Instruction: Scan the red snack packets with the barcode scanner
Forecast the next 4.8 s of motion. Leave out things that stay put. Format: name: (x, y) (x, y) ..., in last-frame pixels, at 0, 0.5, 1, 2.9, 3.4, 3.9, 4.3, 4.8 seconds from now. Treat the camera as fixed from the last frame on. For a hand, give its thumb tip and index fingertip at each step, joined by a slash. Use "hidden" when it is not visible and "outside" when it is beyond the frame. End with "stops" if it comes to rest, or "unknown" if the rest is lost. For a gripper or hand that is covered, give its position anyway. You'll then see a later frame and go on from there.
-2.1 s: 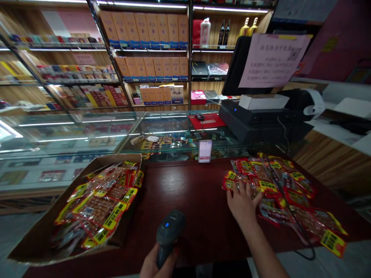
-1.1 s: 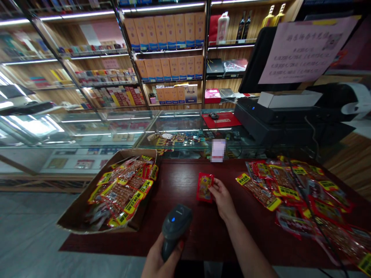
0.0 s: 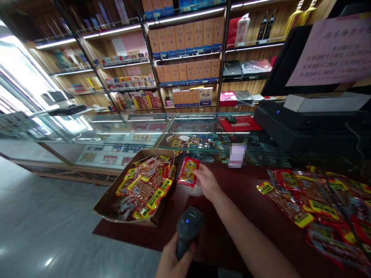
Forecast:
black handheld barcode scanner: (189, 227) (198, 227) (196, 226) (189, 229) (193, 227) (198, 226) (192, 227) (194, 226)
small red snack packet: (189, 171) (162, 172) (162, 172) hidden hidden hidden hidden hidden
long yellow-ended snack packet: (285, 204) (283, 201) (239, 200) (153, 179) stops
small red snack packet: hidden hidden hidden hidden hidden (248, 187) (254, 183) (231, 189)
left hand: (195, 243)/(194, 239) (205, 242)/(204, 243) (205, 242)/(202, 243) (199, 242)/(195, 239) unknown
right hand: (191, 169)/(193, 166) (260, 193)/(266, 187) (241, 205)/(243, 192) (183, 179)/(184, 167) (281, 176)/(287, 173) (251, 196)/(245, 183) (258, 189)/(260, 176) (241, 187)/(231, 183)

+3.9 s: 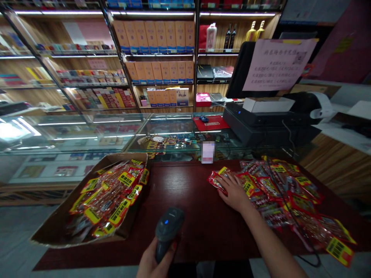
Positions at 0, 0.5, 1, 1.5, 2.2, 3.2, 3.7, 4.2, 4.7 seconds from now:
black handheld barcode scanner: (169, 229) (162, 232) (164, 231) (169, 233) (176, 235) (157, 232) (160, 234) (166, 231) (165, 228)
small red snack packet: (219, 181) (223, 177) (203, 186) (200, 186) (198, 189) (177, 183) (115, 191) stops
small red snack packet: hidden hidden (223, 182) (223, 182) (223, 182) (223, 182) (223, 182) (217, 177) (195, 190)
right hand: (221, 189)/(216, 179) (226, 182)/(228, 171) (210, 183)/(202, 181) (202, 191)/(203, 187) (202, 190)/(201, 188) (176, 182)/(178, 178) (192, 183)/(191, 176) (214, 183)/(219, 172) (198, 196)/(199, 187)

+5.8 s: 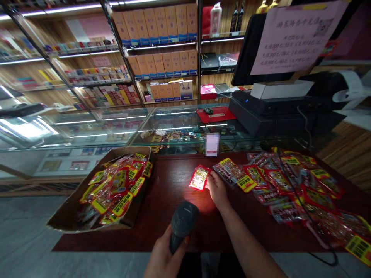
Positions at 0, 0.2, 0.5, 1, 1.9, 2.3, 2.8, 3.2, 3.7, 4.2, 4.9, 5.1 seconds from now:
black handheld barcode scanner: (183, 222) (183, 222) (179, 220) (164, 227) (175, 223) (178, 224) (173, 222) (175, 217) (181, 208) (168, 212) (161, 215) (161, 215)
small red snack packet: (199, 178) (199, 178) (201, 182) (133, 169) (133, 169) (133, 169) (133, 169) (133, 169) (133, 169) (133, 169) hidden hidden
slim clear and red snack packet: (224, 175) (224, 175) (224, 175) (224, 175) (206, 175) (207, 179) (206, 179) (204, 180) (204, 181) (198, 179) hidden hidden
left hand: (187, 237)/(188, 228) (186, 238)/(187, 229) (181, 236)/(183, 226) (167, 243)/(169, 235) (179, 239)/(179, 230) (183, 240)/(182, 234) (181, 236)/(180, 238) (182, 230)/(181, 230) (185, 219)/(186, 216) (176, 223)/(176, 220) (167, 225)/(171, 221) (165, 226)/(170, 223)

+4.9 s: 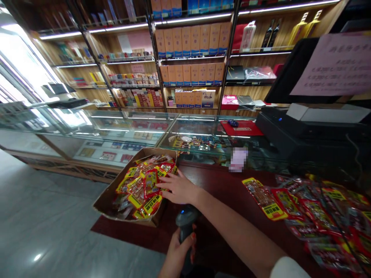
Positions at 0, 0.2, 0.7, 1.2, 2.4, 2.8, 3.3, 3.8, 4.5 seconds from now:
black handheld barcode scanner: (186, 220) (186, 220) (185, 219) (187, 218) (202, 221) (194, 220) (195, 220) (195, 220) (204, 221)
long yellow-ended snack packet: (264, 198) (264, 198) (264, 198) (255, 187) (224, 201) (200, 182) (159, 165) stops
long yellow-ended snack packet: hidden hidden hidden hidden (268, 201) (268, 201) (265, 197) (244, 188) (240, 187)
left hand: (194, 232)/(194, 229) (192, 233)/(194, 230) (194, 232)/(193, 229) (196, 230)/(194, 227) (207, 238)/(207, 234) (202, 234)/(198, 233) (203, 231)/(199, 232) (203, 230)/(199, 231) (213, 238)/(207, 241)
right hand: (161, 193)/(156, 186) (153, 182)/(150, 178) (210, 179)/(205, 173) (256, 195)/(255, 183) (228, 203)/(224, 191) (202, 180)/(201, 172) (247, 189)/(246, 184) (241, 190)/(239, 187) (239, 191)/(238, 192)

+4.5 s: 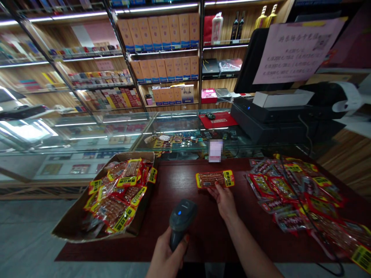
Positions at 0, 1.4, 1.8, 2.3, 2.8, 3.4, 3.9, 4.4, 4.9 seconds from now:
black handheld barcode scanner: (182, 219) (177, 219) (179, 219) (180, 220) (180, 220) (192, 224) stops
long yellow-ended snack packet: (214, 179) (90, 209) stops
small red snack packet: (261, 185) (261, 185) (216, 186) (211, 190) (211, 184) (208, 186) (205, 186) (202, 189) (202, 189)
left hand: (191, 235)/(187, 239) (184, 231)/(183, 231) (186, 231)/(185, 231) (188, 231)/(186, 232) (188, 232)/(185, 232) (194, 247)/(196, 241) (196, 242)/(193, 245) (190, 243)/(191, 242) (192, 245)/(191, 241)
right hand: (216, 183)/(216, 183) (227, 177)/(230, 168) (217, 194)/(218, 184) (216, 197)/(219, 191) (219, 188)/(218, 187) (212, 193)/(214, 188) (211, 194)/(213, 188) stops

